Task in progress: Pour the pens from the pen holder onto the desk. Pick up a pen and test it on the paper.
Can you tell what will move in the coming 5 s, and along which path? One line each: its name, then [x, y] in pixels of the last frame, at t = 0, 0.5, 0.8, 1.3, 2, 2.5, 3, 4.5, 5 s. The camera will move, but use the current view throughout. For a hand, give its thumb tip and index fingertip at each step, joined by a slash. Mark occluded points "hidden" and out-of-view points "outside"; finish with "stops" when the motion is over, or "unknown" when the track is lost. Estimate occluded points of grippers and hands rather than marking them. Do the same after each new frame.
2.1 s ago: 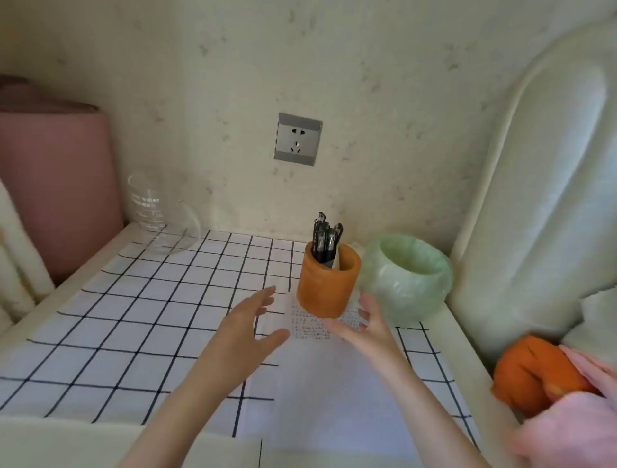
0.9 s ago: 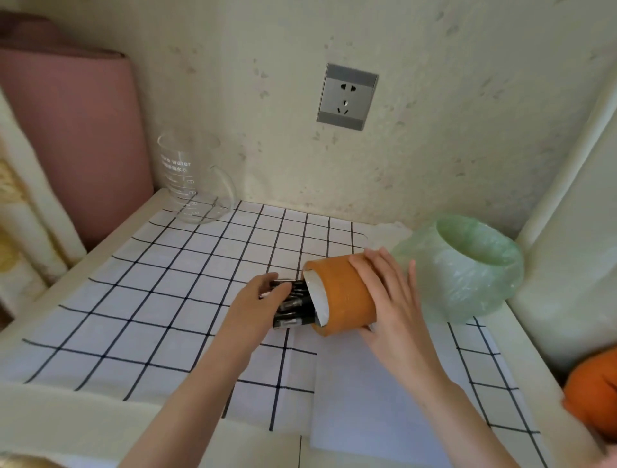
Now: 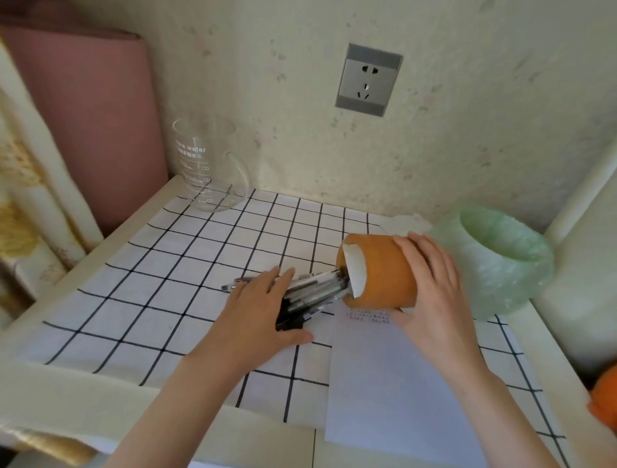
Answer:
orange bamboo pen holder: [378, 271] [393, 255] [389, 243] stops
bunch of black pens: [299, 294] [294, 293] [297, 293] [298, 292] [285, 279] [282, 281] [279, 288] [285, 298] [279, 282]
left hand: [316, 326]/[294, 257] [312, 318]/[286, 265] [320, 312]/[288, 246] [318, 320]/[285, 251] [319, 296]/[271, 258] [326, 309]/[309, 278] [327, 297]/[292, 257] [284, 282]/[284, 261] [290, 291]/[291, 272]
right hand: [382, 307]/[398, 237] [363, 280]/[409, 235] [357, 257]/[407, 231] [359, 260]/[405, 234] [358, 314]/[362, 288] [357, 340]/[365, 295] [349, 341]/[364, 296] [305, 310]/[311, 310] [288, 316]/[304, 309]

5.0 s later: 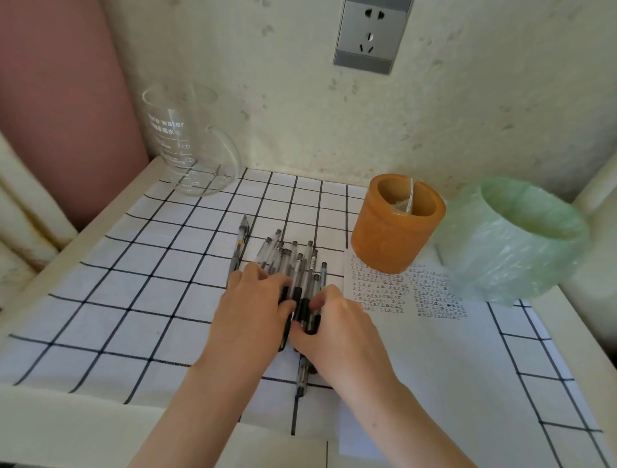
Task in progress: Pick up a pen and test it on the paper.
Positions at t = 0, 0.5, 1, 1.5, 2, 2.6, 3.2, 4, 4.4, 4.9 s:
bunch of black pens: [278, 275] [268, 292] stops
clear gel pen with black grip: [301, 288] [307, 292] [336, 272] [397, 303] [409, 298] [496, 285] [424, 298] [429, 302] stops
left hand: [291, 284]/[291, 261] [292, 290]/[303, 267] [316, 266]/[327, 265] [375, 318]/[385, 322] [389, 306]/[400, 322] [390, 366]/[389, 306] [407, 392]/[395, 335] [381, 353]/[382, 308] stops
right hand: [291, 313]/[307, 304] [301, 309]/[314, 304] [321, 301]/[321, 300] [372, 298]/[377, 312] [386, 294]/[388, 310] [456, 269]/[464, 284] [391, 285]/[379, 296] [388, 289]/[403, 317] stops

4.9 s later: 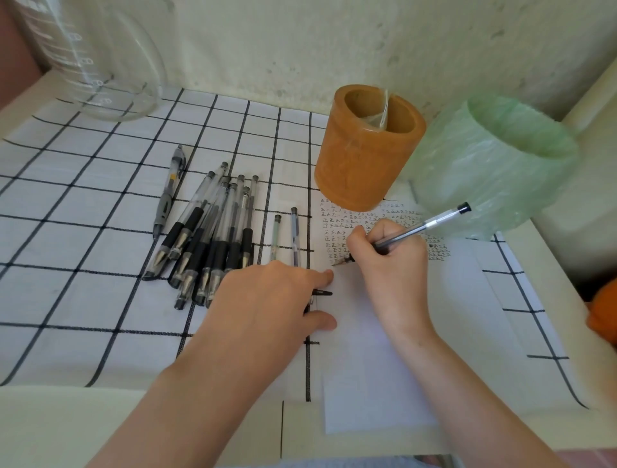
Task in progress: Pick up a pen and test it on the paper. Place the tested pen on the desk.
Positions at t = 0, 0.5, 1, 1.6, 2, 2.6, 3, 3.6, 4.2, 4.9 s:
clear gel pen with black grip: [402, 235] [402, 237] [404, 237] [402, 237] [402, 236] [429, 231] [418, 250] [373, 242] [359, 239] [402, 216]
bluish gel pen with black grip: [295, 239] [295, 239] [295, 239] [295, 239] [295, 239] [295, 239] [295, 239] [295, 239] [295, 239] [297, 269]
left hand: [348, 298]/[350, 247] [347, 297]/[349, 250] [348, 297]/[350, 248] [346, 296]/[349, 247] [347, 296]/[349, 246] [334, 280]/[332, 224] [325, 267]/[335, 206] [328, 260]/[333, 230] [329, 251]/[328, 269] [322, 278]/[286, 281]
right hand: [354, 229]/[373, 258] [353, 230]/[375, 258] [354, 231]/[378, 257] [352, 233]/[371, 258] [354, 235]/[378, 258] [389, 203]/[380, 236] [378, 228]/[389, 257] [353, 234]/[337, 257] [341, 238]/[332, 258] [388, 217]/[376, 218]

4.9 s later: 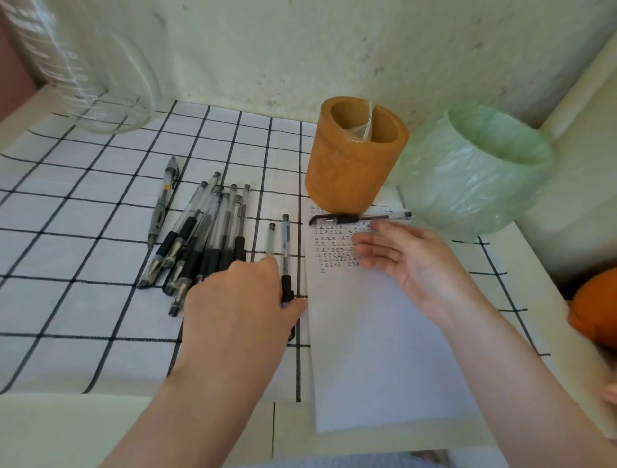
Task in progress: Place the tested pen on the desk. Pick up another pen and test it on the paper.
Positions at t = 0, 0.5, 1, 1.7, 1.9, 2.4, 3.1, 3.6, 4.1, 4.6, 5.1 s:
bluish gel pen with black grip: [286, 275] [316, 225] [347, 225] [355, 231] [354, 234] [405, 228] [395, 241] stops
left hand: [312, 283]/[277, 286] [312, 247]/[290, 246] [321, 246]/[326, 253] [332, 243]/[340, 265] [337, 242]/[345, 267] [342, 284]/[335, 255] [329, 293]/[337, 260] [328, 292]/[338, 254] stops
right hand: [375, 222]/[364, 224] [317, 226]/[297, 250] [319, 242]/[315, 243] [335, 234]/[329, 246] [340, 235]/[326, 246] [377, 211]/[370, 219] [345, 236]/[368, 264] [345, 238]/[369, 263] [345, 242]/[368, 263] [342, 240]/[365, 264] [345, 243]/[371, 263]

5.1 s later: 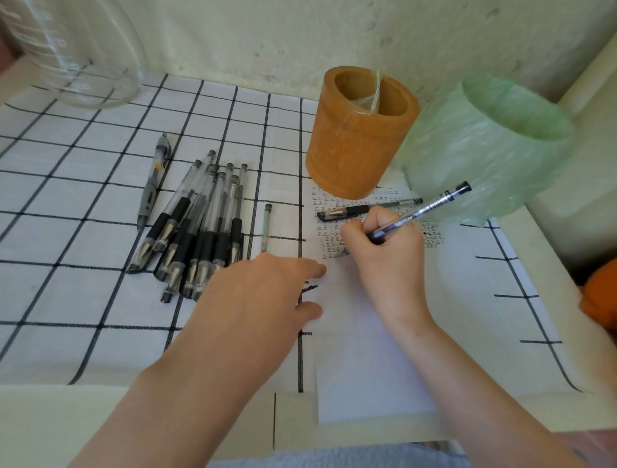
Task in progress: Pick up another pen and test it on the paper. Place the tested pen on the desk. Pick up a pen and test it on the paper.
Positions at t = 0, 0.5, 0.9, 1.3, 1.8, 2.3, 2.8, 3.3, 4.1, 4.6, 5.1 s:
bluish gel pen with black grip: [403, 221] [419, 204] [425, 236] [381, 239] [372, 230] [366, 231] [360, 214] stops
greenish gel pen with black grip: [265, 229] [265, 229] [265, 229] [265, 229] [265, 229] [265, 229] [265, 250] [345, 227] [365, 208] [413, 210] [415, 223]
left hand: [331, 279]/[341, 237] [298, 247]/[310, 200] [332, 261]/[327, 203] [340, 262]/[340, 217] [329, 240]/[329, 267] [325, 246]/[327, 280] [288, 251]/[248, 257] [334, 254]/[313, 257] [345, 216]/[339, 243] [358, 287]/[358, 242] [349, 305]/[358, 242]
right hand: [349, 226]/[377, 247] [376, 182]/[366, 210] [381, 209]/[412, 241] [341, 224]/[355, 247] [355, 242]/[343, 251] [342, 242]/[332, 259] [383, 206]/[365, 229] [330, 213]/[309, 239] [363, 191]/[347, 211] [401, 192]/[360, 193] [358, 218]/[376, 244]

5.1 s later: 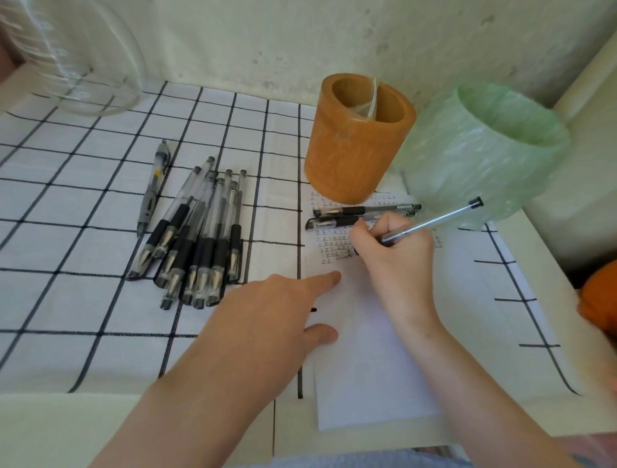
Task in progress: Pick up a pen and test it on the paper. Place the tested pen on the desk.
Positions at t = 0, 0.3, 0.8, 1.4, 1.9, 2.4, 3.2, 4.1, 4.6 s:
greenish gel pen with black grip: [413, 229] [410, 229] [410, 229] [412, 229] [411, 229] [430, 227] [418, 234] [385, 213] [389, 227]
left hand: [348, 310]/[357, 248] [348, 309]/[357, 246] [343, 309]/[355, 247] [344, 309]/[356, 247] [346, 312]/[357, 250] [316, 254]/[327, 226] [339, 254]/[330, 173] [329, 226]/[332, 257] [293, 206]/[270, 239]
right hand: [356, 223]/[374, 249] [354, 223]/[373, 251] [355, 226]/[374, 250] [356, 227]/[378, 251] [355, 230]/[380, 251] [369, 196]/[381, 225] [373, 219]/[399, 239] [363, 214]/[340, 224] [387, 202]/[359, 231]

